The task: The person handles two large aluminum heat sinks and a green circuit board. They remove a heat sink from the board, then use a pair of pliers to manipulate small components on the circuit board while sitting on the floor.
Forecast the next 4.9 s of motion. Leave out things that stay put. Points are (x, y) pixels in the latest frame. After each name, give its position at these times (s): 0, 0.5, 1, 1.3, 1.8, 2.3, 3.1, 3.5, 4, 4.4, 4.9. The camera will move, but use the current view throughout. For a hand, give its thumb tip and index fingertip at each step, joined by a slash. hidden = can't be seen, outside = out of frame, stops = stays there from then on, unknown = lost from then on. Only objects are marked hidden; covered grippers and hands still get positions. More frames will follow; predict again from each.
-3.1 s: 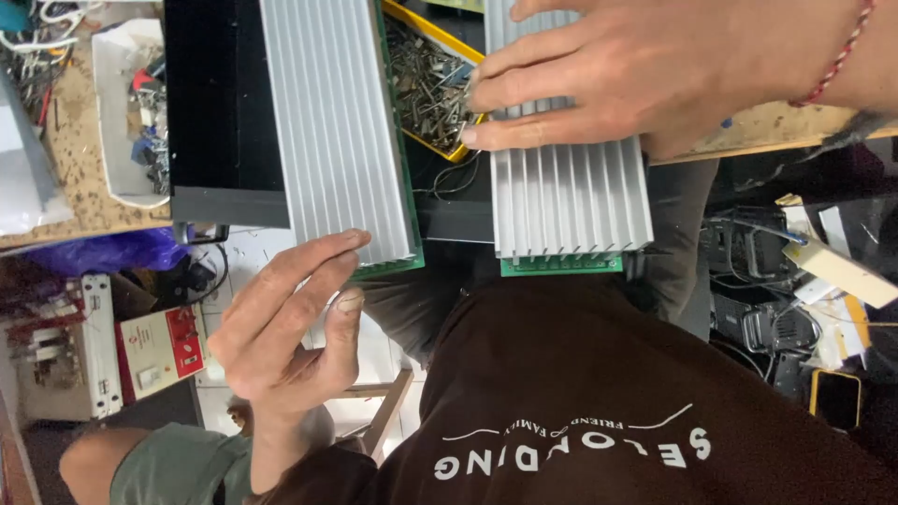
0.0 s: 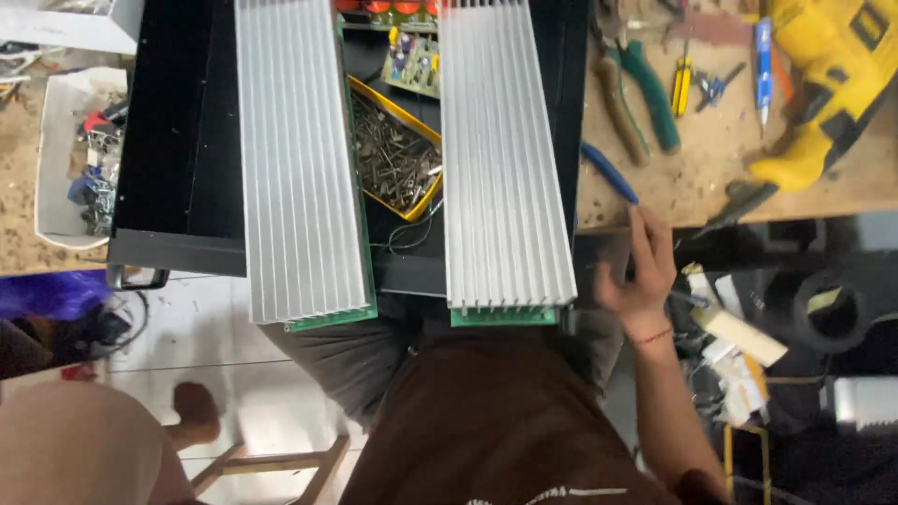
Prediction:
aluminum heat sink with stacked circuit boards: (501, 147) (501, 147) (501, 147) (501, 147) (508, 185) (541, 184) (569, 56) (567, 28) (636, 32) (667, 13) (687, 20)
right hand: (605, 258)/(628, 214) (606, 249)/(626, 211) (590, 312)/(641, 266) (537, 315)/(582, 245) (520, 343)/(598, 269) (527, 309)/(592, 233) (548, 226)/(663, 75) (535, 204)/(652, 25) (569, 191)/(716, 12) (575, 185)/(726, 22) (567, 218)/(696, 107)

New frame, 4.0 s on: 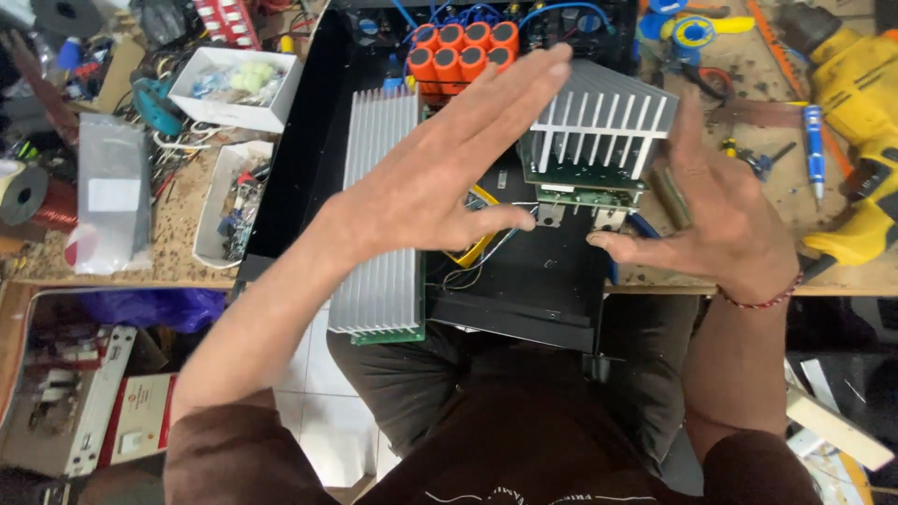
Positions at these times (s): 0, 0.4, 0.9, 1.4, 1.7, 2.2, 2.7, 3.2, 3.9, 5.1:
aluminum heat sink with stacked circuit boards: (596, 126) (609, 123) (607, 142) (622, 116) (620, 108) (601, 81) (648, 84) (595, 114) (587, 114) (584, 125)
left hand: (541, 229)/(556, 75) (567, 241)/(585, 81) (577, 249)/(597, 148) (583, 189)/(608, 65) (575, 175)/(595, 49) (560, 148)/(572, 27) (594, 143)/(601, 13) (553, 192)/(545, 63) (541, 193)/(531, 63) (550, 218)/(520, 71)
right hand: (589, 242)/(683, 106) (593, 237)/(691, 113) (591, 265)/(687, 174) (624, 212)/(708, 82) (628, 189)/(691, 107) (603, 170)/(651, 98) (653, 169)/(712, 82) (622, 203)/(666, 139) (615, 199)/(656, 147) (605, 209)/(646, 164)

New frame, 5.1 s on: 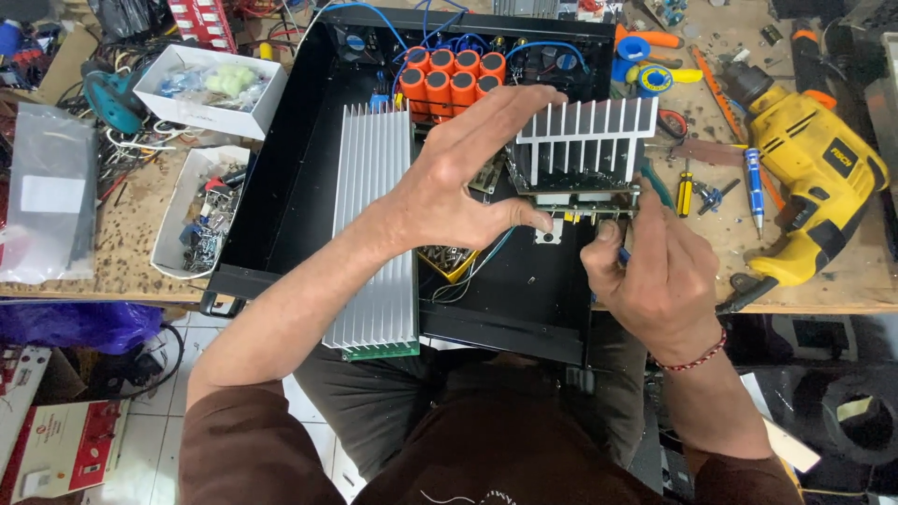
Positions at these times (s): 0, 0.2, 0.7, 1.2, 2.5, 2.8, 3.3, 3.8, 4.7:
aluminum heat sink with stacked circuit boards: (584, 151) (578, 172) (566, 221) (556, 238) (553, 261) stops
small pale circuit board with capacitors: (487, 174) (487, 174) (487, 174) (487, 174) hidden hidden hidden hidden (295, 372)
left hand: (560, 235)/(545, 98) (549, 259)/(545, 131) (555, 336)/(558, 257) (555, 312)/(571, 304) (272, 340)/(247, 294) (279, 339)/(256, 292) (298, 352)/(272, 305) (349, 370)/(246, 317) (367, 387)/(323, 310)
right hand: (607, 229)/(644, 190) (598, 251)/(641, 207) (588, 345)/(622, 310) (576, 373)/(612, 349) unknown

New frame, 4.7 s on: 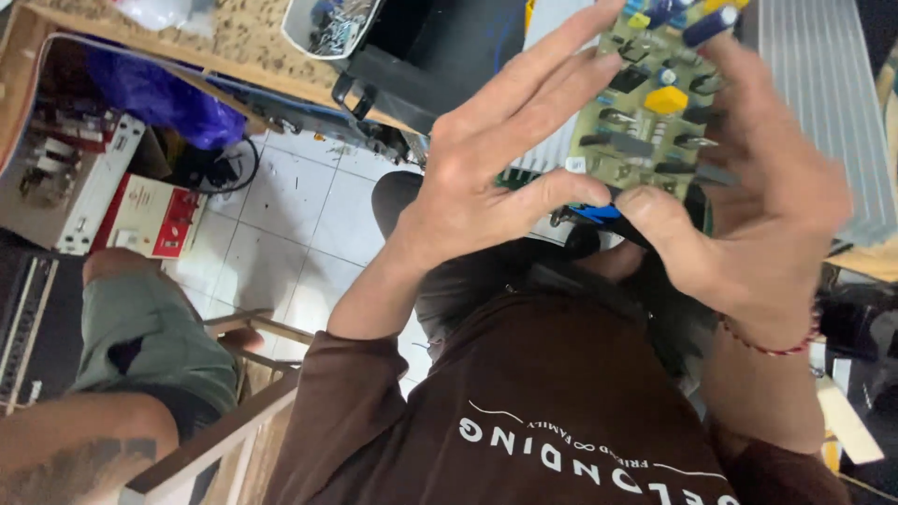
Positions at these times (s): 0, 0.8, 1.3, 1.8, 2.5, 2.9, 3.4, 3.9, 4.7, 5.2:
aluminum heat sink with long green board: (561, 56) (580, 62) (545, 76) (421, 95) (393, 289) (406, 292) (405, 286) (376, 275) (389, 282) (396, 286)
small pale circuit board with capacitors: (652, 98) (648, 286) (661, 273) (656, 311) (482, 328) (472, 289) (443, 309) (429, 312) (429, 319) (437, 319)
left hand: (612, 195)/(613, 66) (667, 3)/outside (619, 25)/outside (353, 18)/(380, 39) (365, 300)/(381, 261) (374, 301)/(389, 287) (379, 298)/(385, 283) (424, 321)/(409, 301) (427, 314)/(412, 303) (432, 317)/(408, 303)
right hand: (618, 181)/(704, 45) (613, 371)/(657, 279) (600, 307)/(680, 278) (602, 345)/(673, 293) (499, 343)/(498, 312) (493, 291)/(495, 270) (464, 319)/(466, 285) (445, 328)/(449, 290) (476, 335)/(463, 318) (480, 328)/(470, 321)

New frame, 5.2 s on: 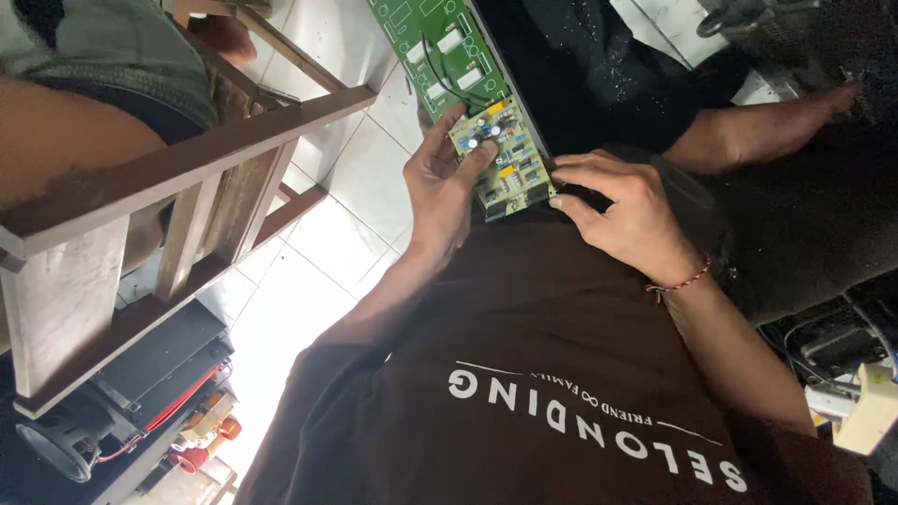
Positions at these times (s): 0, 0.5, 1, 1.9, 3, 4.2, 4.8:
small pale circuit board with capacitors: (501, 157) (501, 159) (501, 159) (501, 151) (517, 151) (515, 173) (512, 171)
left hand: (493, 145)/(462, 102) (493, 148)/(461, 102) (495, 149)/(457, 103) (506, 165)/(473, 112) (526, 169)/(483, 108) (527, 182)/(473, 107) (536, 221)/(492, 125)
right hand: (557, 192)/(549, 178) (560, 192)/(547, 177) (561, 190)/(545, 176) (535, 128)/(530, 131) (553, 136)/(551, 133) (570, 200)/(562, 189) (559, 197)/(553, 193)

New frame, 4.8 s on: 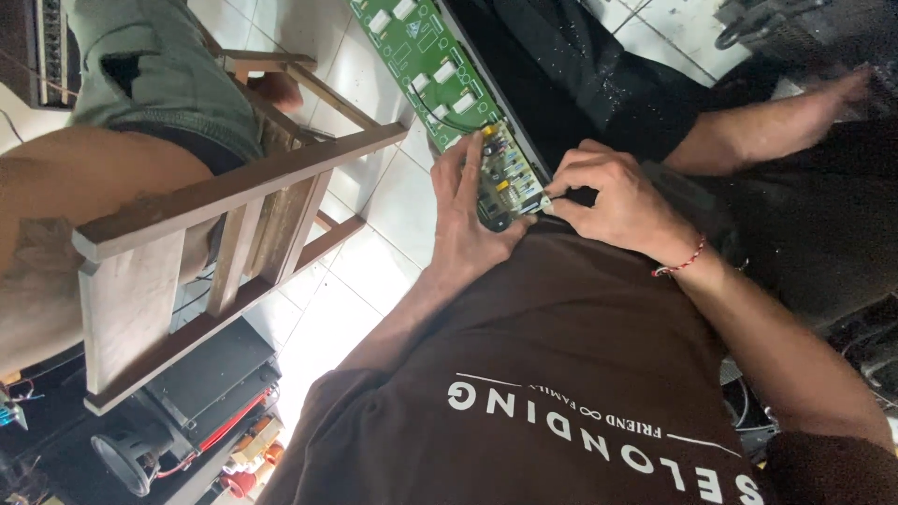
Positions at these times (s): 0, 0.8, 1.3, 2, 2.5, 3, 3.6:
aluminum heat sink with long green board: (438, 81) (444, 89) (436, 91) (433, 91) (431, 89) (424, 82) (515, 0)
small pale circuit board with capacitors: (505, 175) (502, 176) (485, 178) (486, 178) (490, 179) (495, 181) (548, 141)
left hand: (532, 222)/(479, 131) (525, 220)/(476, 130) (513, 224)/(457, 139) (515, 224)/(455, 139) (519, 222)/(462, 136) (518, 219)/(468, 136) (549, 182)/(527, 88)
right hand: (554, 199)/(547, 194) (550, 193)/(539, 189) (541, 219)/(524, 211) (545, 208)/(529, 196) (536, 199)/(527, 190) (501, 142)/(500, 135) (579, 115)/(575, 115)

